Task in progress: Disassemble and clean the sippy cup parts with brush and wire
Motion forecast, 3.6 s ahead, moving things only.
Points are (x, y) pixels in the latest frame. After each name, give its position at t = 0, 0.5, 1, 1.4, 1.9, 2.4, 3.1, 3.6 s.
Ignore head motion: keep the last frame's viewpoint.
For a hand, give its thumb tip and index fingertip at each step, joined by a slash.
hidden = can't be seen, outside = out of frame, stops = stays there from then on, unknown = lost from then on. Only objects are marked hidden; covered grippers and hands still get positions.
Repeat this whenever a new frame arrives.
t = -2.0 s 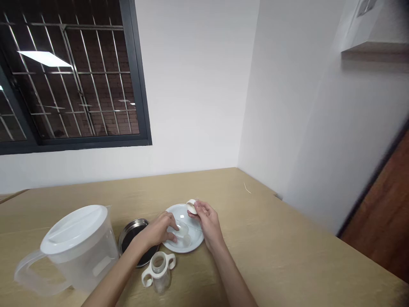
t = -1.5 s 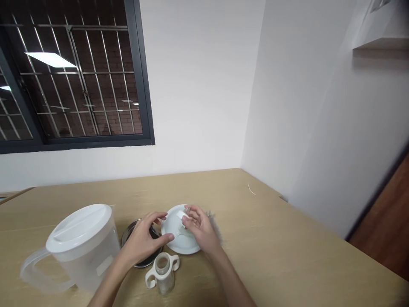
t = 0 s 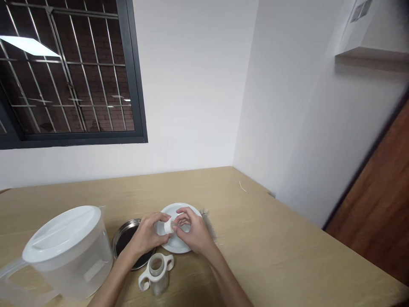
clear silicone nipple: (174, 225) (171, 228) (170, 231) (169, 230) (168, 230) (178, 218) (179, 221) (185, 217)
left hand: (167, 233)/(169, 221) (164, 236)/(166, 225) (161, 238)/(164, 227) (161, 238)/(164, 228) (160, 238)/(164, 229) (173, 228)/(171, 216) (173, 229)/(171, 220) (169, 229)/(168, 218)
right hand: (176, 228)/(177, 214) (173, 231)/(173, 218) (174, 231)/(172, 222) (172, 230)/(171, 222) (169, 232)/(169, 226) (180, 220)/(181, 209) (184, 227)/(176, 216) (188, 213)/(185, 221)

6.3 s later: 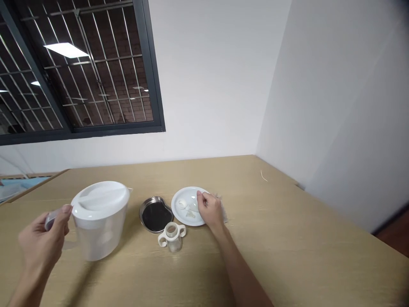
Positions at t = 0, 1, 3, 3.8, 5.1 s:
translucent pitcher with white lid: (100, 220) (136, 217) (121, 206) (165, 198) (171, 197)
left hand: (71, 207)/(63, 225) (152, 194)/(141, 196) (103, 184)/(97, 189) (186, 183)/(178, 183) (194, 183)/(185, 183)
right hand: (199, 193)/(203, 206) (199, 192)/(202, 206) (210, 188)/(211, 203) (231, 187)/(226, 199) (233, 187)/(227, 199)

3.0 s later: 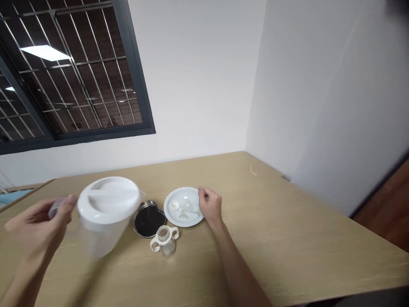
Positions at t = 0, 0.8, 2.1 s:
translucent pitcher with white lid: (107, 215) (155, 201) (163, 200)
left hand: (85, 194)/(80, 200) (176, 185)/(168, 186) (184, 183)/(175, 185)
right hand: (201, 188)/(203, 202) (220, 185)/(217, 197) (222, 184)/(218, 197)

